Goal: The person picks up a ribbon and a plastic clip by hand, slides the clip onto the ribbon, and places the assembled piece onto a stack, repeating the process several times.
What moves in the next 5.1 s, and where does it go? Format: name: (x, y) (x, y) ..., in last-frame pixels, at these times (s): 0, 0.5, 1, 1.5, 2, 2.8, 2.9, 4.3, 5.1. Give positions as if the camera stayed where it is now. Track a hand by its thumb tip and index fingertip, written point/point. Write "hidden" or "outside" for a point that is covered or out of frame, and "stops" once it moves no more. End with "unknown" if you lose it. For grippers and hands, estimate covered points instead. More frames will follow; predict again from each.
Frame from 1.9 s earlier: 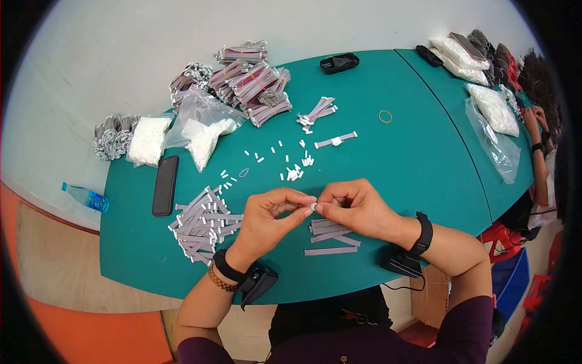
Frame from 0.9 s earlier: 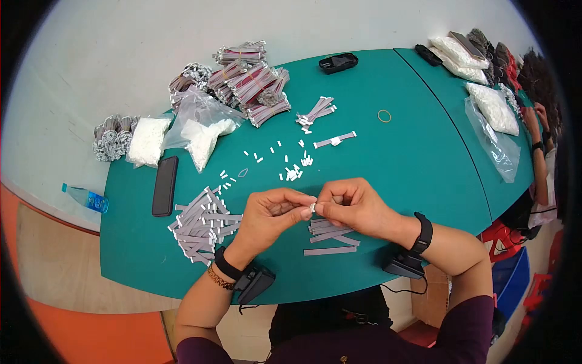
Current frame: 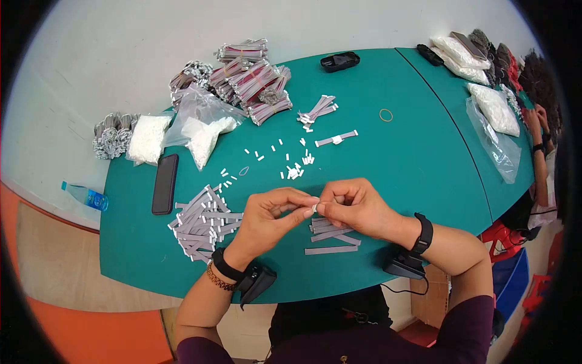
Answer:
grey ribbon strip: (317, 207) (317, 209) (317, 208) (316, 208) (316, 208) (316, 217) (315, 217) (315, 217) (316, 191)
small white plastic clip: (315, 207) (315, 209) (314, 208) (313, 207) (313, 206) (313, 206) (313, 206) (312, 208) (295, 193)
left hand: (310, 213)/(314, 201) (309, 215)/(313, 203) (308, 214)/(312, 204) (309, 213)/(312, 201) (308, 210)/(313, 199) (307, 211)/(314, 200) (307, 211)/(314, 200) (307, 212)/(315, 202) (297, 196)/(296, 192)
right hand: (320, 208)/(326, 215) (320, 210)/(326, 218) (319, 207)/(326, 217) (318, 208)/(326, 217) (318, 211)/(323, 218) (318, 211)/(320, 221) (318, 212)/(319, 220) (320, 212)/(319, 223) (324, 193)/(327, 197)

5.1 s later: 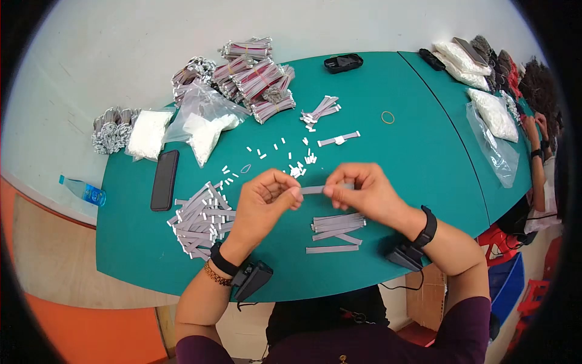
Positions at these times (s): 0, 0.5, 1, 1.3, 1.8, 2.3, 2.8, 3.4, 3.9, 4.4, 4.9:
grey ribbon strip: (320, 189) (334, 181) (330, 206) (330, 207) (321, 199) (322, 196) (321, 198) (331, 176) (330, 179) (326, 187) (322, 193)
small white plastic clip: (299, 191) (324, 204) hidden hidden hidden hidden hidden hidden hidden hidden hidden
small white plastic clip: hidden hidden hidden hidden hidden hidden hidden (289, 173) (302, 175) (319, 200) (315, 200)
left hand: (301, 194)/(300, 191) (320, 210)/(316, 204) (313, 197)/(316, 187) (314, 197)/(317, 189) (315, 198)/(316, 197) (314, 196)/(316, 196) (313, 194)/(316, 196) (285, 179)/(286, 169) (301, 183)/(300, 174) (316, 201)/(320, 194) (309, 198)/(316, 192)
right hand: (328, 191)/(331, 196) (342, 165)/(335, 174) (325, 197)/(320, 209) (324, 199)/(320, 213) (323, 206)/(319, 215) (323, 202)/(321, 212) (324, 204)/(324, 215) (336, 178)/(332, 191) (335, 182)/(331, 193) (332, 189)/(329, 201) (329, 197)/(325, 208)

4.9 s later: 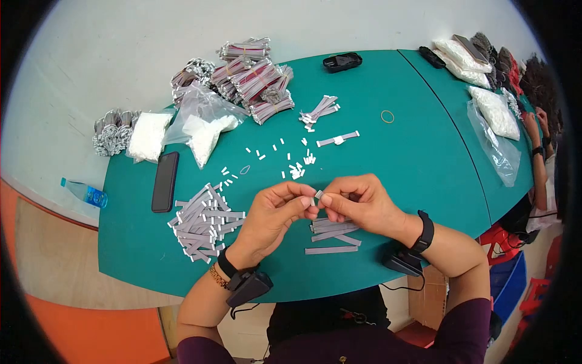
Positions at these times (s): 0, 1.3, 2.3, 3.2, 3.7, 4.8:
right hand: (326, 198)/(323, 209) (323, 207)/(322, 217) (322, 208)/(323, 217) (323, 207)/(333, 220) (323, 206)/(336, 219) (324, 205)/(325, 217)

